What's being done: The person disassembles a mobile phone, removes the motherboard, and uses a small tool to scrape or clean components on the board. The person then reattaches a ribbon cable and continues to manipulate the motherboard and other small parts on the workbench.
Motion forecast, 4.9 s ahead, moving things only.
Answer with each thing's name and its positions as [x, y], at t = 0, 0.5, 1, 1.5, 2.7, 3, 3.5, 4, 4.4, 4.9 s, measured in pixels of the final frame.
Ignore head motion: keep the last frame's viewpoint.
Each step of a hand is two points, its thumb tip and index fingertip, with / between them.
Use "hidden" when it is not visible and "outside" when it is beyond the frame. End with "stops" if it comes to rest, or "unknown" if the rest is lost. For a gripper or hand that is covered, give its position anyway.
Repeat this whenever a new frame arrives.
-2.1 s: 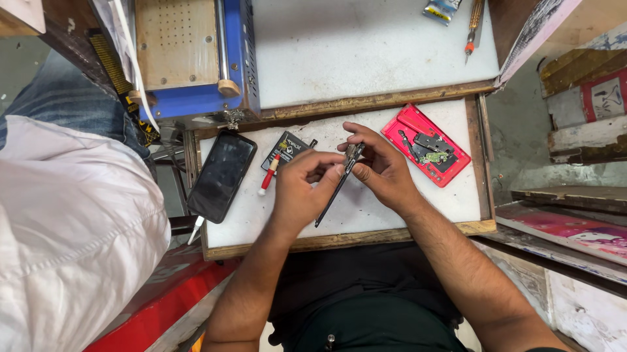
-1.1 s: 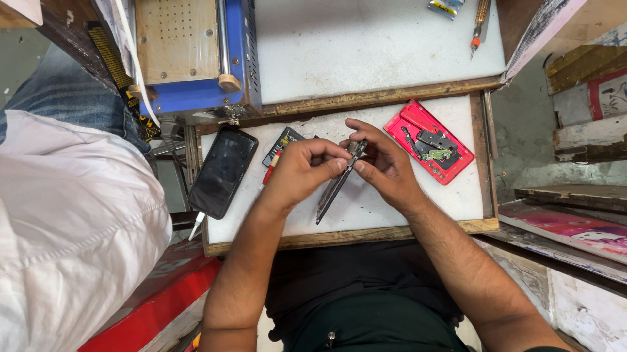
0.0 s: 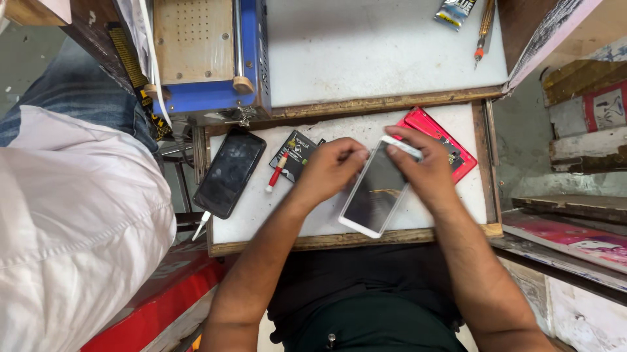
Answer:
white phone body with screen: [379, 187] [426, 180] [438, 175] [349, 171] [353, 179] [365, 184] [363, 183] [348, 178] stops
phone motherboard: hidden hidden hidden [373, 158] [368, 161] [375, 159] [369, 155] [362, 154] [359, 154] [354, 154]
left hand: [366, 153]/[370, 155] [414, 154]/[411, 157] [396, 136]/[389, 134] [344, 195]/[343, 162] [345, 188]/[343, 167] [349, 178]/[344, 156] [367, 178]/[374, 169] [341, 166]/[339, 152] [340, 167]/[347, 134] [339, 162]/[343, 136]
right hand: [389, 150]/[389, 131] [433, 145]/[431, 128] [458, 140]/[458, 123] [396, 138]/[374, 133] [381, 171]/[386, 159] [389, 169]/[394, 147] [387, 160]/[391, 140] [379, 160]/[383, 145] [376, 160]/[376, 145] [365, 163]/[372, 151]

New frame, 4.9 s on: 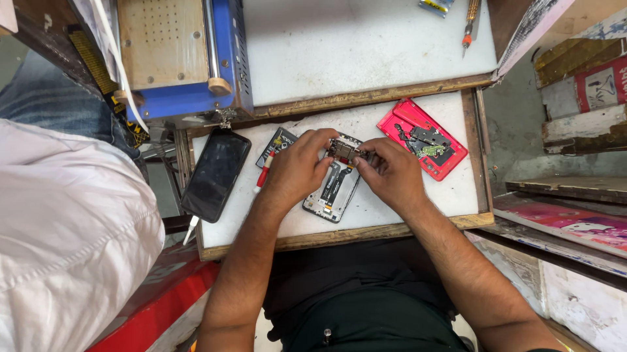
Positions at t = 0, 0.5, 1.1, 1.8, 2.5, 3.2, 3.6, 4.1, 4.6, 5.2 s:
white phone body with screen: [336, 179] [336, 179] [336, 179] [336, 179] [339, 176] [338, 177] [338, 172] [340, 170] [337, 168] [314, 161]
phone motherboard: [345, 153] [351, 153] [354, 159] [355, 155] [351, 146] [348, 146] [347, 150] [347, 152] [365, 136] [377, 132]
left hand: [330, 161]/[333, 134] [334, 164]/[329, 151] [337, 165]/[332, 163] [340, 161]/[334, 162] [335, 164]/[334, 155] [342, 171]/[342, 159] [348, 177]/[342, 160] [347, 169]/[343, 167] [346, 186]/[333, 156] [324, 180]/[312, 154]
right hand: [357, 161]/[363, 148] [362, 162]/[370, 155] [355, 166]/[364, 160] [355, 162]/[364, 158] [358, 152]/[357, 132] [355, 155]/[359, 133] [357, 157]/[360, 145] [360, 154]/[366, 148] [373, 145]/[380, 137] [386, 140]/[393, 130]

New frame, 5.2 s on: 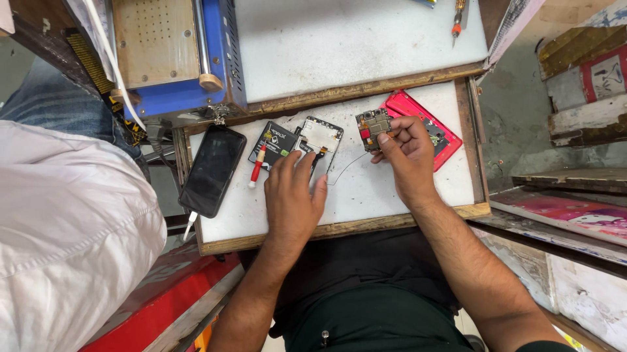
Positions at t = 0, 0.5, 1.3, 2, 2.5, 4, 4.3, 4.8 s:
phone motherboard: [374, 129] [363, 140] [371, 126] [367, 129] [384, 117] [372, 128] [382, 136] [392, 146]
left hand: [323, 178]/[310, 153] [359, 147]/[358, 109] [343, 135]/[340, 123] [347, 141]/[343, 131] [361, 160]/[357, 141] [375, 137]/[371, 142] [383, 147]/[374, 152] [392, 153]/[391, 142]
right hand: [383, 137]/[389, 126] [378, 142]/[376, 127] [389, 135]/[384, 122] [382, 142]/[380, 121] [400, 127]/[400, 110] [419, 132]/[421, 103] [424, 128]/[423, 108] [414, 143]/[408, 139]

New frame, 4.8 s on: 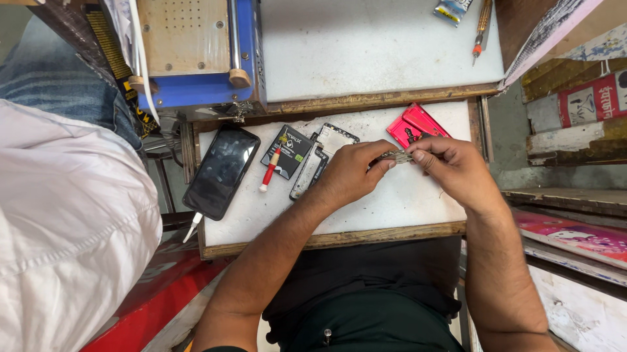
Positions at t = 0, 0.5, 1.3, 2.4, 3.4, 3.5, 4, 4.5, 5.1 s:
phone motherboard: [394, 157] [403, 168] [404, 159] [397, 142] [397, 143] [398, 143] [396, 142] [401, 146] [411, 163]
left hand: [395, 164]/[393, 153] [399, 173]/[404, 164] [401, 169]/[400, 153] [387, 151]/[394, 146] [391, 152]/[393, 150] [389, 152]/[392, 150] [386, 151]/[393, 145] [388, 150]/[391, 142] [393, 152]/[405, 135]
right hand: [416, 156]/[409, 151] [422, 170]/[412, 164] [441, 142]/[441, 138] [408, 167]/[413, 155] [398, 171]/[400, 160] [396, 171]/[401, 163] [405, 167]/[409, 150] [410, 164]/[411, 146] [424, 145]/[413, 144]

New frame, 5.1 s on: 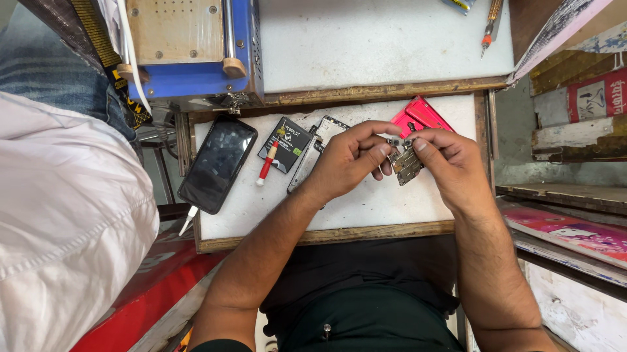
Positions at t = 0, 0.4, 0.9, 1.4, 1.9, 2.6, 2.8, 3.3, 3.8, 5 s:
white phone body with screen: [316, 157] [316, 157] [316, 157] [316, 157] [316, 157] [316, 157] [316, 157] [304, 154] [291, 153] [291, 153]
phone motherboard: [405, 161] [406, 163] [404, 162] [396, 227] [367, 146] [359, 154] [365, 153] [371, 159] [369, 174] [346, 147]
black phone battery: [285, 144] [285, 144] [285, 144] [285, 144] [285, 144] [285, 144] [285, 144] [269, 141] [257, 141] [257, 141]
small red screwdriver: [266, 163] [266, 163] [266, 163] [266, 163] [266, 163] [266, 163] [266, 163] [252, 162] [246, 161] [246, 161]
small metal shield piece: [390, 140] [394, 146] [391, 140] [415, 141] [409, 139] [400, 137] stops
left hand: [387, 150]/[399, 133] [389, 154]/[400, 138] [385, 145]/[392, 131] [412, 140]/[417, 121] [359, 173]/[349, 132] [345, 157]/[340, 157] [341, 162]/[336, 150] [317, 181]/[297, 151] [355, 170]/[360, 141] [341, 150]/[337, 138]
right hand: [419, 143]/[408, 142] [416, 143]/[404, 143] [418, 144]/[405, 139] [389, 223]/[366, 211] [381, 156]/[376, 121] [375, 159]/[369, 154] [383, 150]/[377, 153] [385, 150]/[379, 152] [373, 158]/[361, 156] [353, 152]/[342, 129]

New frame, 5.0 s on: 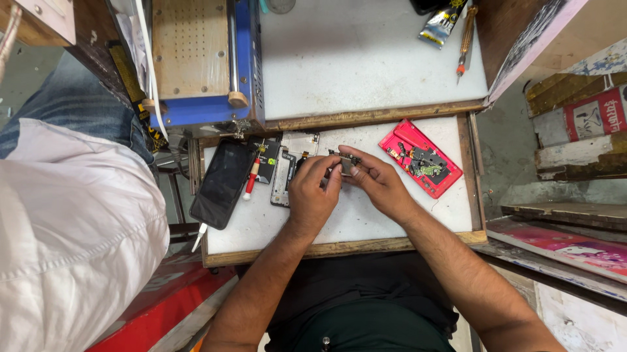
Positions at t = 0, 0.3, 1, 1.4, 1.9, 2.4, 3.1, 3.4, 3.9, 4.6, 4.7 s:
left hand: [340, 168]/[336, 157] [339, 168]/[335, 156] [338, 169]/[334, 158] [339, 169]/[335, 160] [335, 168]/[333, 162] [239, 147]/[233, 143] [230, 134]/[223, 130] [227, 136]/[223, 133] [335, 171]/[336, 163] stops
right hand: [352, 170]/[342, 149] [349, 172]/[338, 149] [350, 173]/[340, 153] [350, 173]/[339, 153] [349, 175]/[340, 155] [354, 165]/[355, 156] [350, 168]/[350, 150] [351, 168]/[355, 159] [355, 167]/[352, 154] [353, 172]/[348, 158] [353, 171]/[348, 158]

